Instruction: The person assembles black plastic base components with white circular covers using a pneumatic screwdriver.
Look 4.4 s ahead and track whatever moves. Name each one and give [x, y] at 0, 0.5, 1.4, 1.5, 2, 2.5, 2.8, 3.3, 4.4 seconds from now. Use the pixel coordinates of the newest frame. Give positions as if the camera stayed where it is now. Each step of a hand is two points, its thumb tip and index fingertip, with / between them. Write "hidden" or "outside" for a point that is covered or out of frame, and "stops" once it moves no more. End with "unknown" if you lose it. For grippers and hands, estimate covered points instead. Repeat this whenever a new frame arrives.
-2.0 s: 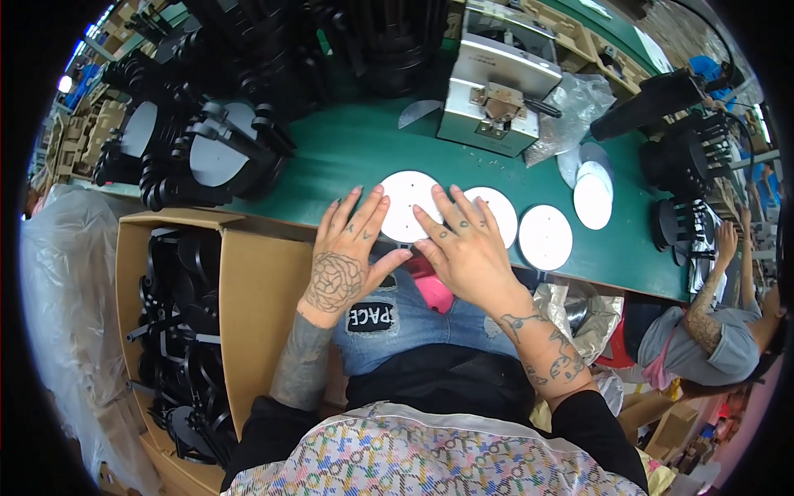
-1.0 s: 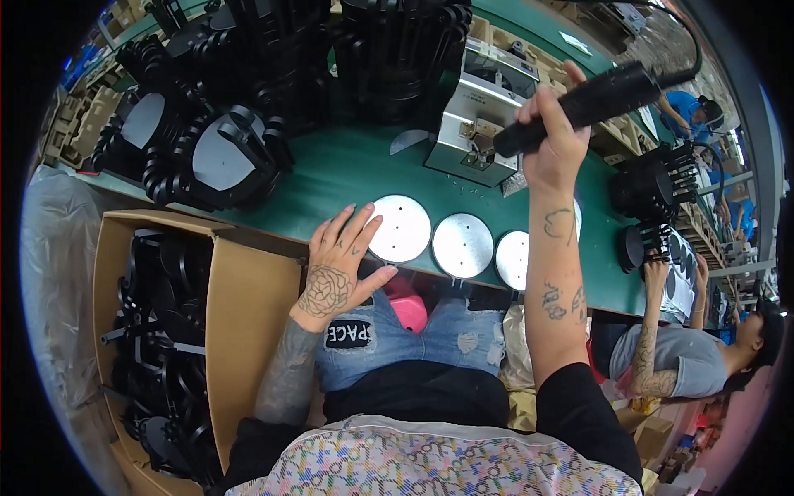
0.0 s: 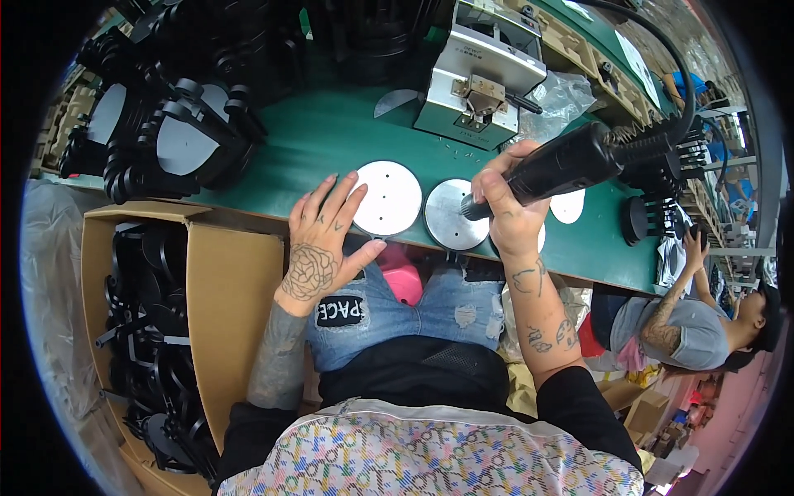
black powered screwdriver: [548, 170] [563, 41] [437, 118] [507, 91] [574, 92] [617, 208] [615, 211] [605, 85] [605, 85]
black base with white cover: [385, 198] [385, 198] [385, 198] [385, 198] [385, 198] [385, 198] [381, 197] [467, 213] [485, 266]
black base with white cover: [457, 215] [457, 215] [457, 215] [457, 215] [457, 215] [457, 215] [457, 215] hidden [478, 272]
black base with white cover: [521, 237] [521, 237] [521, 237] [521, 237] [521, 237] [521, 237] [521, 237] [519, 227] [479, 280]
right hand: [477, 175]/[507, 146] [505, 27]/[536, 20] [372, 148]/[400, 107] [428, 92]/[470, 56] [513, 84]/[542, 57] [563, 199]/[592, 175] [550, 202]/[577, 177] [502, 226]/[543, 195] [477, 291]/[499, 247]

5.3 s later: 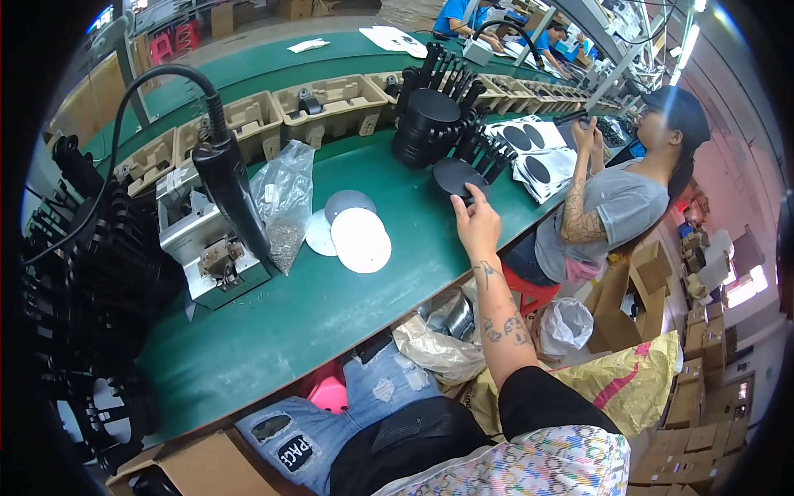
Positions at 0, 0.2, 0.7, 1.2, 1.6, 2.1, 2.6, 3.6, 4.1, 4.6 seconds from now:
right hand: [455, 200]/[472, 184] [436, 215]/[447, 201] [421, 232]/[427, 217] [421, 233]/[425, 220] [421, 232]/[425, 224] [425, 230]/[429, 227] [426, 229]/[430, 226] [427, 226]/[431, 224] [428, 227]/[431, 223] [313, 447]/[282, 406]

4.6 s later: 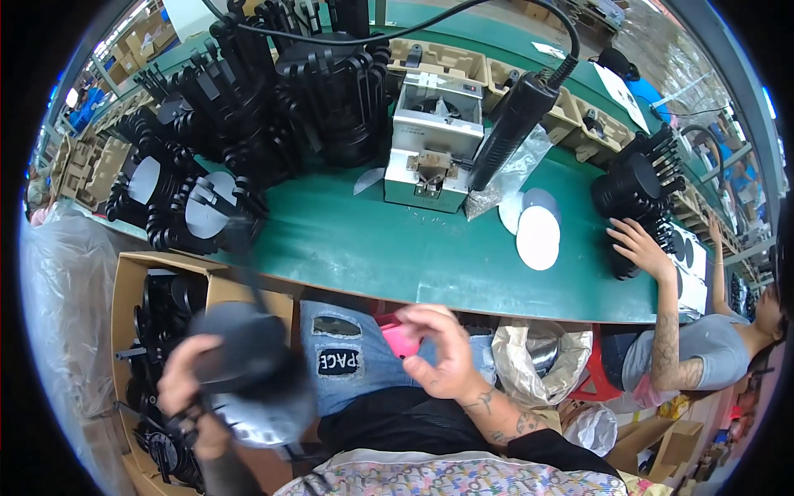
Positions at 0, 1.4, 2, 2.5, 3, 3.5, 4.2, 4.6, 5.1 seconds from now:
round black plastic base: [263, 403] [487, 281] [478, 275] stops
round black plastic base: [254, 372] [406, 353] [411, 320] [408, 265] stops
round black plastic base: [236, 341] hidden hidden hidden [322, 279] [336, 241] [345, 251] [336, 255] [336, 255]
round black plastic base: [246, 357] [387, 380] [357, 343] [346, 337] [364, 334] [565, 285] [525, 284] stops
white circular cover: [537, 241] [537, 241] [537, 241] [537, 241] [537, 241] [537, 241] [537, 241] [537, 241] [560, 241]
left hand: [205, 369]/[212, 356] [386, 349]/[391, 342] [346, 329]/[347, 307] [329, 325]/[333, 312] [323, 308]/[325, 294] [318, 284]/[357, 257] [400, 320]/[381, 265] [408, 313]/[390, 260] [515, 335]/[517, 280]
right hand: [400, 364]/[407, 312] [476, 314]/[493, 296] [434, 309]/[432, 298] [451, 276]/[459, 248] [373, 356]/[373, 331] [559, 295]/[571, 281] [481, 316]/[515, 293] [537, 259]/[569, 244] [580, 232]/[581, 231]

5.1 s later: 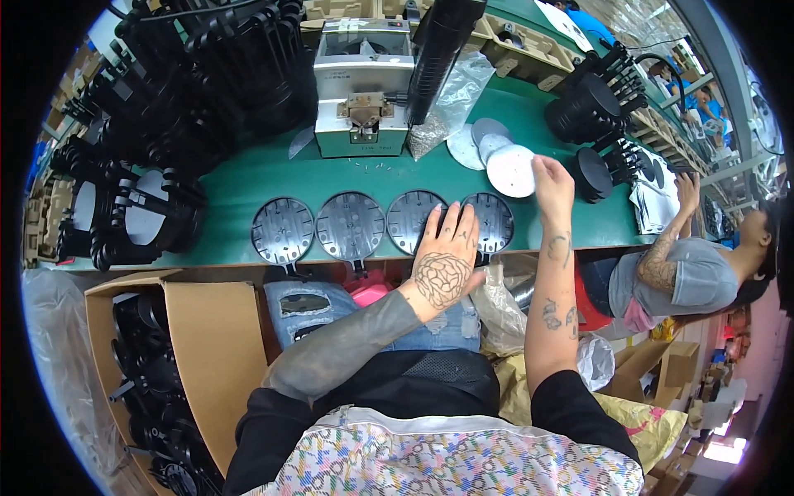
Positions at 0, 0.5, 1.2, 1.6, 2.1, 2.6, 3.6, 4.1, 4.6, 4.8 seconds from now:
white circular cover: [512, 171] [488, 220] [476, 221] stops
white circular cover: [496, 150] [496, 150] [496, 150] [496, 154] [424, 211] [414, 221] stops
white circular cover: [491, 135] [491, 135] [491, 135] [491, 135] [491, 135] [491, 135] [491, 139] [505, 165] [375, 212] [337, 226]
left hand: [485, 276]/[474, 219] [474, 272]/[480, 204] [474, 274]/[471, 216] [464, 279]/[460, 219] [415, 275]/[388, 203] [422, 279]/[397, 223] [393, 274]/[373, 232] [358, 275]/[328, 222] [355, 278]/[316, 216] [356, 280]/[325, 219]
right hand: [533, 158]/[534, 158] [507, 202]/[504, 201] [491, 211]/[494, 201] [483, 170]/[526, 138] [447, 252]/[429, 169] [440, 225]/[443, 200] [473, 155]/[513, 118] [499, 170]/[515, 144] [407, 196]/[404, 184] [368, 220]/[370, 206]

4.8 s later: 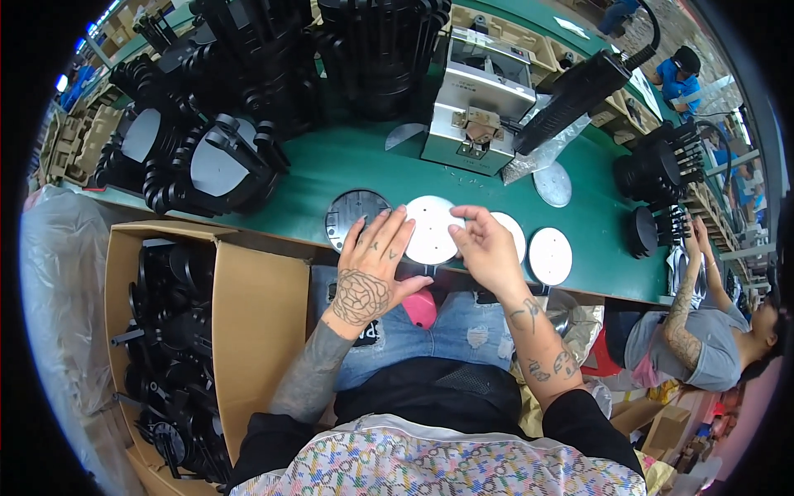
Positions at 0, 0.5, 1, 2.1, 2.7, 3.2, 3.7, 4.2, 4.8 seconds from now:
black powered screwdriver: [572, 102] [572, 102] [572, 102] [572, 102] [572, 102] [572, 102] [592, 142] [535, 82] [501, 173]
white circular cover: [552, 184] [552, 184] [546, 180] [360, 219] [365, 219] stops
left hand: [423, 283]/[413, 218] [424, 285]/[424, 216] [401, 272]/[383, 203] [369, 269]/[333, 192] [372, 271]/[355, 202] [366, 244]/[348, 197] [373, 243]/[358, 195] [371, 245]/[355, 197] unknown
right hand: [451, 229]/[453, 216] [445, 252]/[453, 230] [533, 190]/[566, 161] [372, 253]/[350, 181] [387, 275]/[394, 219] [434, 226]/[446, 195] [557, 138]/[567, 103] [486, 79]/[516, 60] [442, 188]/[468, 153]

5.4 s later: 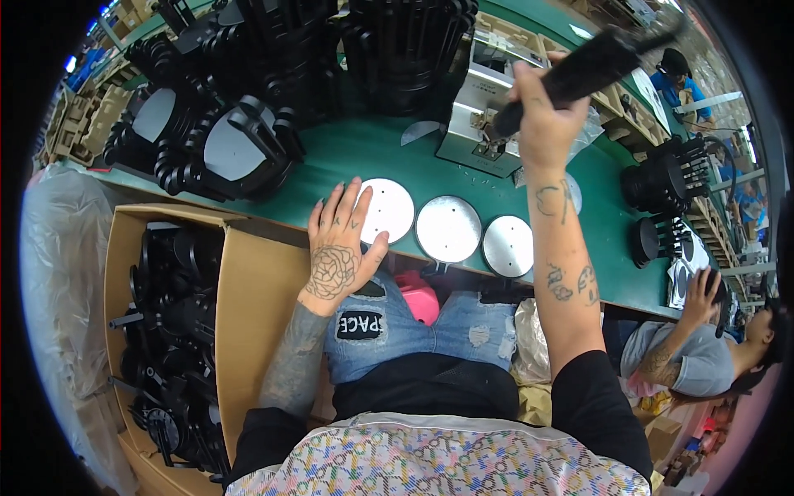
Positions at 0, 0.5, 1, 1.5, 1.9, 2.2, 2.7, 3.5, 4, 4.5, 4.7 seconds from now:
black powered screwdriver: [569, 81] [594, 206] [595, 221] [588, 217] [604, 111] [572, 116] [639, 242] [619, 130] [530, 134] [411, 139] [412, 134]
right hand: [515, 68]/[545, 54] [544, 200]/[574, 174] [548, 212]/[582, 190] [539, 216]/[568, 202] [543, 97]/[573, 77] [523, 111]/[546, 95] [605, 231]/[631, 214] [565, 109]/[598, 87] [487, 133]/[524, 91] [366, 170]/[389, 129] [366, 162]/[391, 120]

